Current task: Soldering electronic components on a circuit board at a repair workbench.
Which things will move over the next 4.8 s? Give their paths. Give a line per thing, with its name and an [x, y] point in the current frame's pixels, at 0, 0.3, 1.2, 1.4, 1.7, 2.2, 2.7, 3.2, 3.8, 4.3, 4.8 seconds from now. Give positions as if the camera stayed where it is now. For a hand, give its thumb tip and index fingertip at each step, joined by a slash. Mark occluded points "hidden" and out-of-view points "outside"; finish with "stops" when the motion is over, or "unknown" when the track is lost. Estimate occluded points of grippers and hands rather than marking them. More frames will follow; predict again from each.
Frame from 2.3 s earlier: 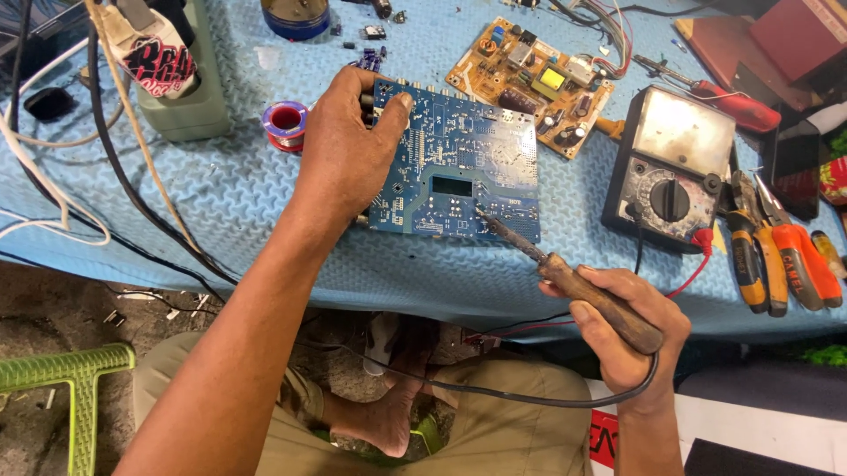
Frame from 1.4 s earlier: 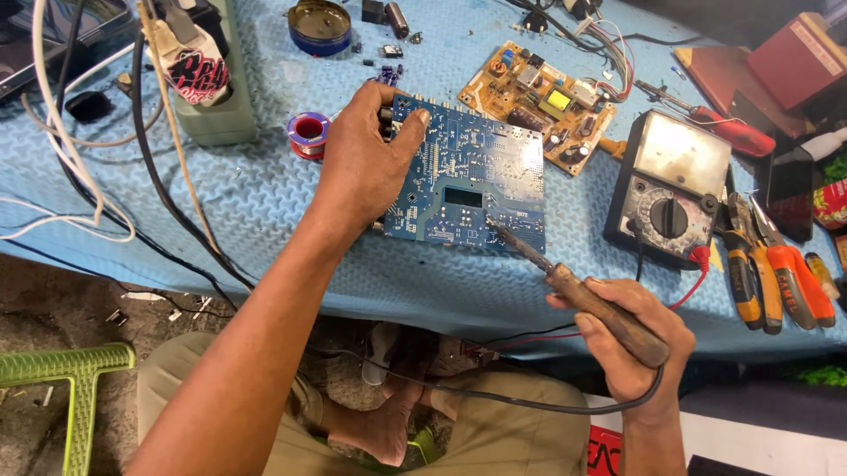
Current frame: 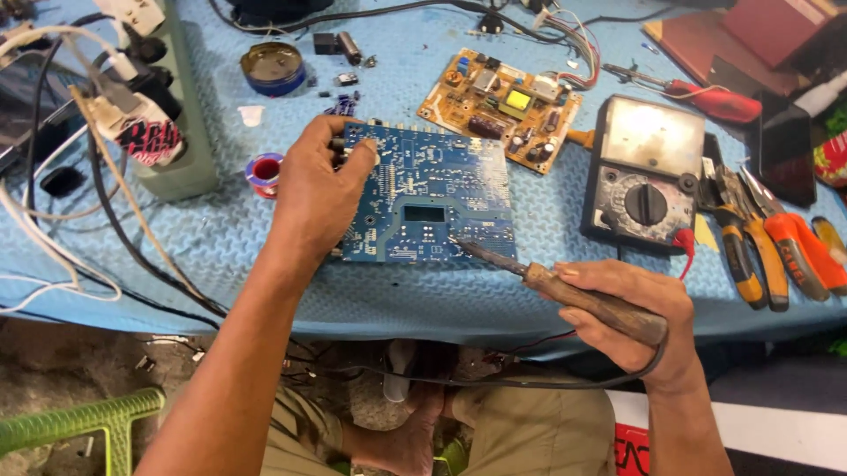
wooden-handled soldering iron: [557, 288] [553, 285] [559, 282] [559, 281] [560, 283] [558, 282] [557, 281] [561, 283] [568, 281] [565, 281] [547, 250]
left hand: [370, 141]/[369, 136] [373, 138]/[369, 137] [371, 140]/[369, 142] [372, 141]/[370, 141] [371, 141]/[369, 141] [371, 140]/[369, 142] [371, 139]/[369, 143] [372, 140]/[370, 140] [370, 141]/[368, 133] [370, 137]/[368, 136] [366, 136]/[362, 116]
right hand: [565, 317]/[567, 276] [562, 315]/[568, 278] [566, 307]/[573, 274] [569, 311]/[574, 273] [566, 308]/[572, 275] [566, 308]/[572, 275] [566, 308]/[570, 276] [572, 306]/[575, 274] [579, 302]/[580, 271] [575, 295]/[574, 268] [538, 234]/[536, 241]

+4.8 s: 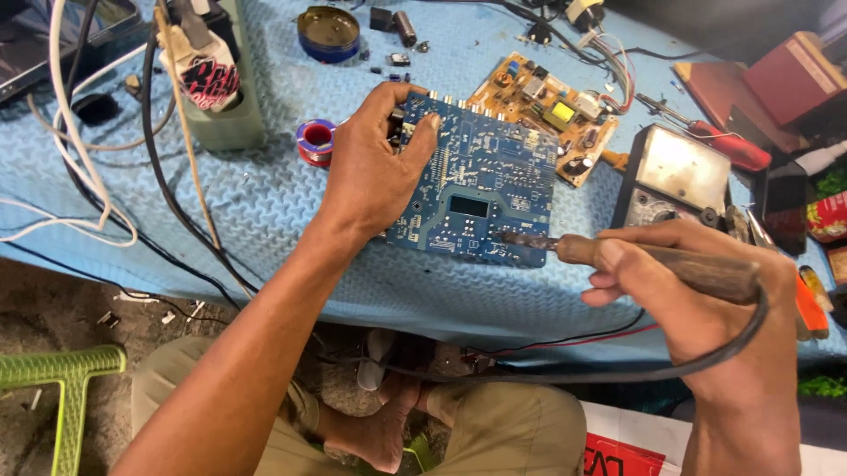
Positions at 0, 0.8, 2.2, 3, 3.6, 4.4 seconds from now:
wooden-handled soldering iron: [609, 255] [597, 299] [529, 325] [537, 328] [562, 315] [561, 311]
right hand: [605, 239]/[596, 246] [602, 322]/[620, 287] [518, 353]/[541, 335] [526, 357]/[554, 337] [562, 344]/[579, 315] [565, 337]/[574, 303]

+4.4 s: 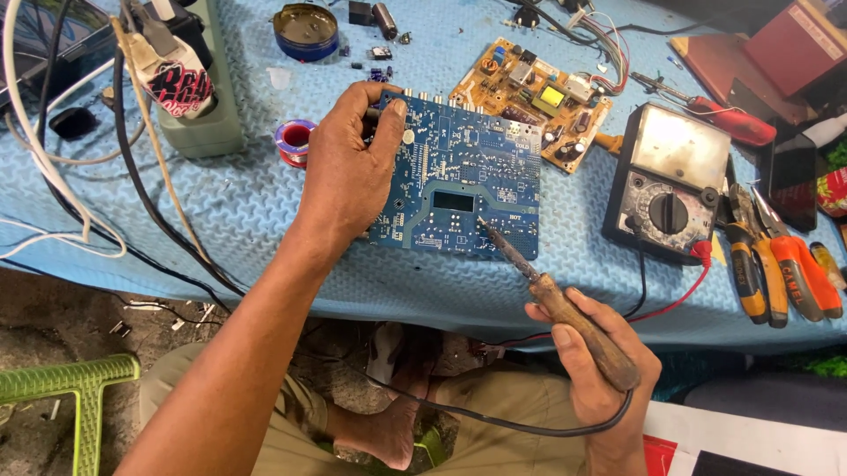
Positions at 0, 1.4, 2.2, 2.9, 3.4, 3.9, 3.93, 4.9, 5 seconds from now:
wooden-handled soldering iron: [555, 303] [551, 303] [557, 300] [519, 323] [483, 322] [484, 320] [484, 320] [547, 326] [544, 326]
right hand: [558, 330]/[567, 295] [556, 335]/[566, 299] [564, 329]/[569, 291] [509, 351]/[532, 331] [463, 341]/[489, 325] [468, 337]/[482, 319] [469, 338]/[483, 322] [537, 356]/[563, 329] [536, 356]/[558, 328]

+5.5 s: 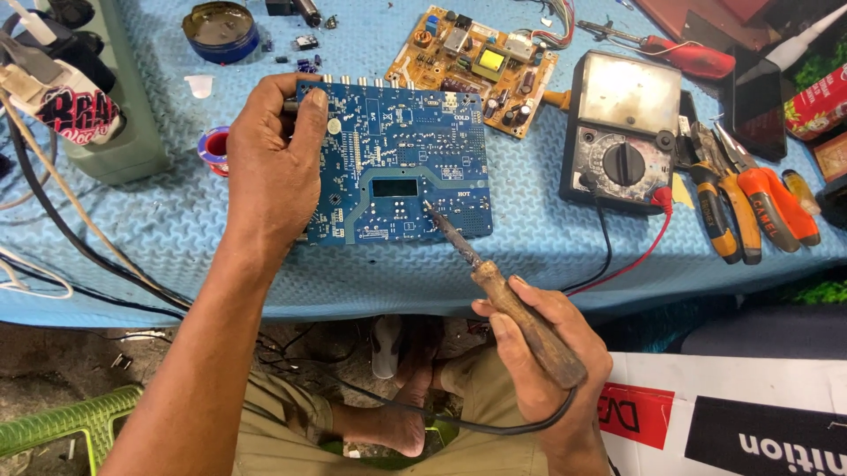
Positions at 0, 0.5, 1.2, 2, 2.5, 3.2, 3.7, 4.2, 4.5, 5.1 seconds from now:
wooden-handled soldering iron: [500, 291] [504, 282] [507, 279] [495, 294] [463, 303] [431, 308] [438, 307] [478, 304] [487, 301] [490, 294]
right hand: [500, 324]/[512, 290] [509, 312]/[517, 274] [518, 310]/[523, 270] [493, 327]/[511, 291] [455, 340]/[478, 315] [417, 333]/[435, 317] [422, 333]/[447, 313] [476, 335]/[495, 307] [482, 334]/[503, 303] [489, 329]/[505, 292]

